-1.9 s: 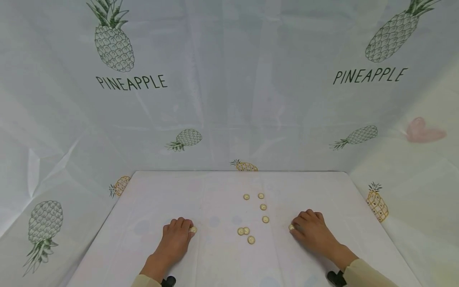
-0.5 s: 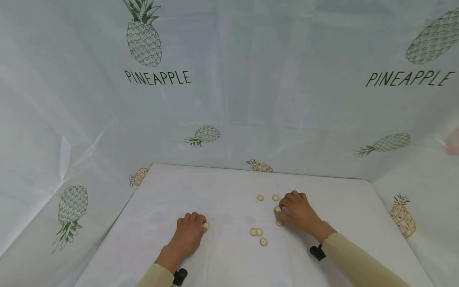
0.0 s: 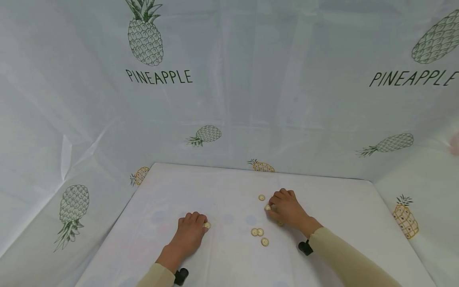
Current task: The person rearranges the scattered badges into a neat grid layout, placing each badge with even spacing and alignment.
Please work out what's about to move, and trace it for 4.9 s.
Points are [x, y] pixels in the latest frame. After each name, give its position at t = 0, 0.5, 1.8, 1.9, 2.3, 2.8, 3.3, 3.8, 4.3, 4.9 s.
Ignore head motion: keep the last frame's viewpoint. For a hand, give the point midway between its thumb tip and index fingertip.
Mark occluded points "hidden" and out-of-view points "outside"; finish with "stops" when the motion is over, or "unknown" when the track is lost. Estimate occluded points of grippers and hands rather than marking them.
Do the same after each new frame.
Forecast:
right hand: [271, 212] [266, 213] [266, 212] [267, 210] [269, 211] [257, 232] [257, 238] [253, 238] [253, 236] [257, 229]

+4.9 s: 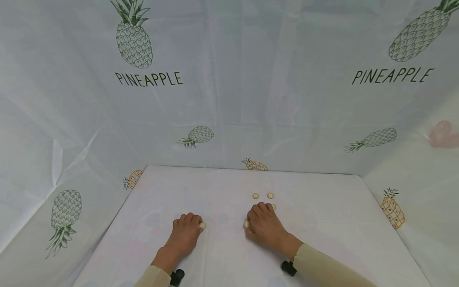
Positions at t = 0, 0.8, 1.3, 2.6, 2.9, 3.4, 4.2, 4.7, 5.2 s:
small round gold badge: [247, 225] [273, 219] [261, 219] [258, 219] stops
right hand: [251, 227] [278, 223] [266, 223] [261, 222] [261, 223] [261, 223] [256, 233] stops

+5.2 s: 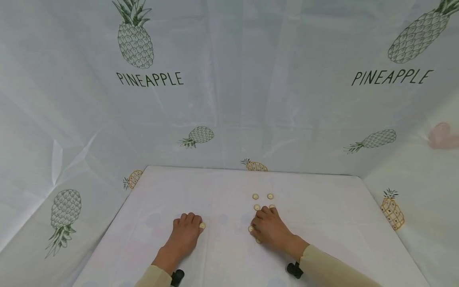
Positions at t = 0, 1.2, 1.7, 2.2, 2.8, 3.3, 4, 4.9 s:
small round gold badge: [250, 229] [264, 195] [248, 193] [239, 193] stops
right hand: [253, 232] [267, 199] [251, 197] [241, 197] [241, 197] [243, 195] [266, 215] [262, 244]

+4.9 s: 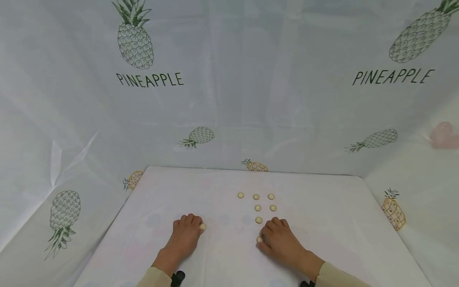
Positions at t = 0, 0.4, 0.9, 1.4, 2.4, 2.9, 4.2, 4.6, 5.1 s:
small round gold badge: [260, 240] [259, 240] [259, 240] [259, 240] [258, 210] [246, 206] [240, 207] stops
right hand: [262, 245] [261, 246] [261, 245] [261, 246] [262, 215] [248, 210] [242, 210] stops

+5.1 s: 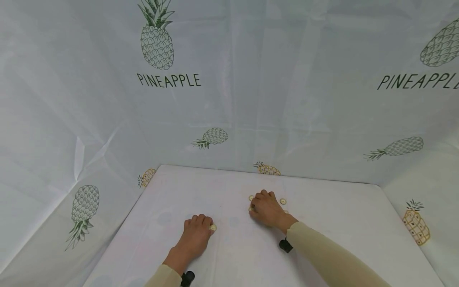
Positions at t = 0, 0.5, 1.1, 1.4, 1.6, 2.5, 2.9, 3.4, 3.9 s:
small round gold badge: [213, 227] [214, 228] [214, 228] [214, 227] [220, 225] [249, 221] [251, 221] [251, 221] hidden
left hand: [212, 233] [212, 234] [212, 232] [213, 232] [220, 229] [251, 226] stops

